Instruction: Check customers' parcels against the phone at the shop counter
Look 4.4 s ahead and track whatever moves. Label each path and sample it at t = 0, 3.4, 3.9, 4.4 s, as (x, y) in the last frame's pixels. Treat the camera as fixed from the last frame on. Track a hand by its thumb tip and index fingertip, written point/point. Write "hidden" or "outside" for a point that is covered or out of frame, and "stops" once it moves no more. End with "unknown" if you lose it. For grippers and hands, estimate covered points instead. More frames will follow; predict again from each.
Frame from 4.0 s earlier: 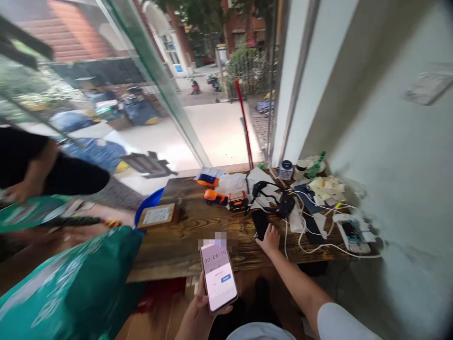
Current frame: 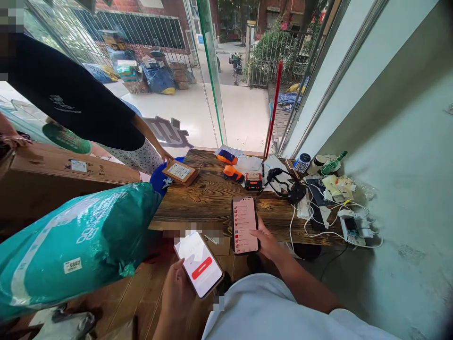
smartphone with white and red screen: (198, 263) (241, 215) stops
black smartphone in dark case: (245, 225) (279, 212) stops
cream lidded cup with black band: (317, 164) (318, 163) (300, 197) outside
left hand: (188, 259)/(196, 249) (235, 225)/(234, 225) (289, 219)/(289, 206) outside/(233, 304)
right hand: (249, 231)/(249, 211) (310, 163)/(320, 162) (289, 218)/(292, 204) outside/(223, 305)

